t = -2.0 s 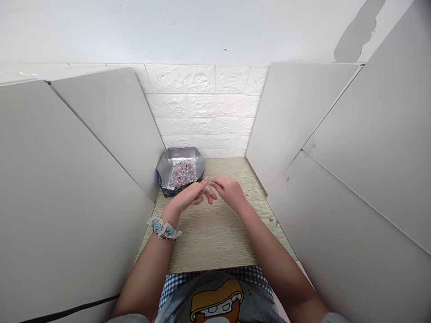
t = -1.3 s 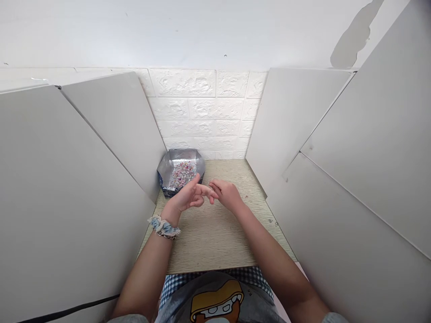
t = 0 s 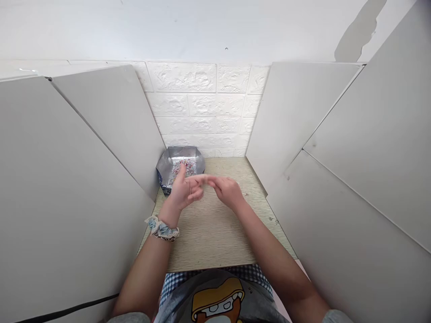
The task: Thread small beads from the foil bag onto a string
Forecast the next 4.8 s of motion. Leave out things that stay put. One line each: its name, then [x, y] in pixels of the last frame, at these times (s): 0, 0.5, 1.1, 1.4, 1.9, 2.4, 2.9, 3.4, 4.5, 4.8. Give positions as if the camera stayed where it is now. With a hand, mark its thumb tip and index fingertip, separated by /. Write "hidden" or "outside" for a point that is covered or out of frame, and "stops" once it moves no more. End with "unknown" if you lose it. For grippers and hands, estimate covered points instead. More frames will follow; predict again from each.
thin clear string: [206, 179] [204, 180] [202, 181] [208, 183] [208, 184] [210, 182] [209, 180] [205, 177] [209, 174] [219, 172]
left hand: [185, 164]/[214, 180] [180, 163]/[211, 174] [196, 166]/[209, 181] [193, 167]/[215, 189] [194, 168]/[214, 193] [192, 167]/[215, 187] [193, 167]/[212, 186] [195, 167]/[198, 175] [196, 174]/[194, 184] [208, 178]/[205, 189]
right hand: [211, 183]/[212, 186] [210, 186]/[211, 190] [206, 189]/[207, 192] [209, 186]/[209, 189] [212, 184]/[213, 187] [211, 182]/[212, 186] [212, 182]/[213, 188] [213, 181]/[209, 183] [223, 172]/[221, 176] [228, 168]/[227, 171]

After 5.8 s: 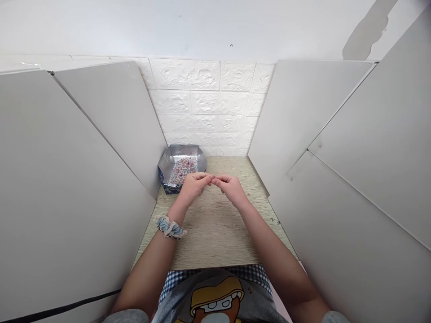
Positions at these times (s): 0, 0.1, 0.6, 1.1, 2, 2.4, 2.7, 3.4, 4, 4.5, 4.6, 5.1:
left hand: [214, 176]/[213, 182] [214, 177]/[212, 183] [203, 167]/[204, 172] [210, 171]/[210, 178] [210, 171]/[212, 176] [208, 170]/[210, 173] [209, 170]/[212, 173] [215, 177]/[212, 173] [215, 178]/[212, 173] [206, 170]/[206, 165] [206, 170]/[207, 166] [214, 176]/[214, 171]
right hand: [212, 180]/[210, 184] [212, 180]/[210, 184] [227, 173]/[232, 176] [223, 169]/[218, 167] [240, 163]/[235, 166] [211, 182]/[208, 182] [210, 185]/[205, 184] [215, 179]/[210, 177] [218, 176]/[216, 178] [227, 169]/[226, 170] [227, 169]/[224, 166] [227, 171]/[225, 177]

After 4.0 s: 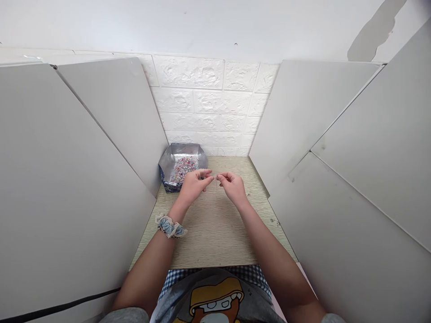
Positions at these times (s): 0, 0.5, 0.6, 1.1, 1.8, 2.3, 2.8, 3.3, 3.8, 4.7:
thin clear string: [215, 177] [211, 170] [211, 170] [219, 174] [214, 177] [225, 169] [210, 172] [211, 172] [210, 173] [212, 183]
left hand: [215, 177]/[213, 172] [207, 169]/[207, 164] [207, 170]/[207, 165] [215, 175]/[214, 171] [215, 176]/[214, 172] [205, 168]/[204, 165] [211, 173]/[209, 170] [210, 173]/[208, 171] [210, 173]/[208, 170] [208, 170]/[219, 195]
right hand: [218, 176]/[217, 178] [228, 169]/[227, 170] [228, 168]/[225, 166] [228, 171]/[226, 176] [216, 179]/[214, 181] [258, 162]/[256, 164] [225, 171]/[225, 162] [236, 165]/[233, 167] [227, 171]/[232, 157] [215, 179]/[214, 190]

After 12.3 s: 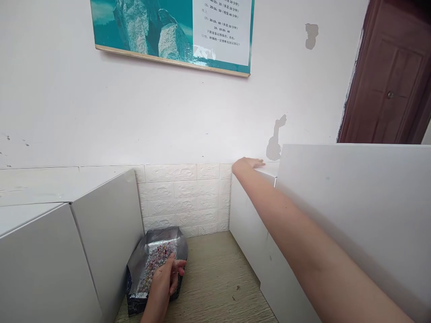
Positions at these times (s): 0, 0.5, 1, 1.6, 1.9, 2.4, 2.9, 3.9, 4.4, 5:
thin clear string: [178, 263] [181, 264] [200, 287] [201, 286] [194, 268] [197, 285] [197, 288] [185, 263] [188, 273] [192, 276]
left hand: [175, 253]/[186, 264] [180, 255]/[188, 265] [207, 296]/[209, 304] [203, 273]/[204, 304] [188, 260]/[204, 268] [191, 263]/[209, 298] [199, 271]/[207, 317] [170, 253]/[190, 259] [175, 254]/[198, 279] [183, 257]/[204, 281]
right hand: [238, 177]/[242, 167] [213, 175]/[221, 167] [196, 278]/[193, 291] [202, 289]/[206, 302] [213, 262]/[210, 267] [199, 281]/[195, 289] [197, 281]/[193, 313] [244, 247]/[244, 260] [208, 273]/[211, 249] [215, 263]/[205, 268]

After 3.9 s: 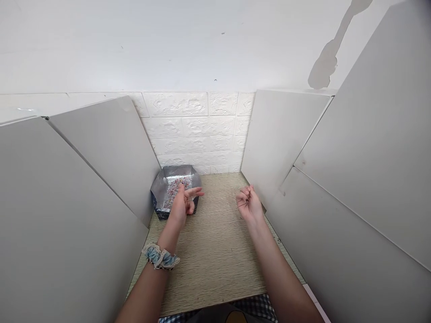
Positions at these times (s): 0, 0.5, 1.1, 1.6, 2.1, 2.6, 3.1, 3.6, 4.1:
thin clear string: [195, 191] [198, 198] [202, 200] [211, 200] [193, 193] [201, 203] [201, 210] [202, 196] [196, 193]
left hand: [180, 183]/[199, 189] [185, 184]/[207, 203] [193, 187]/[212, 204] [194, 186]/[213, 201] [175, 182]/[201, 194] [192, 188]/[215, 209] [197, 193]/[211, 227] [192, 186]/[210, 196] [187, 184]/[204, 194]
right hand: [252, 182]/[250, 193] [216, 199]/[219, 183] [223, 193]/[213, 196] [218, 201]/[216, 203] [236, 198]/[238, 180] [199, 224]/[196, 202] [203, 226]/[196, 211] [225, 192]/[214, 196] [228, 193]/[225, 182]

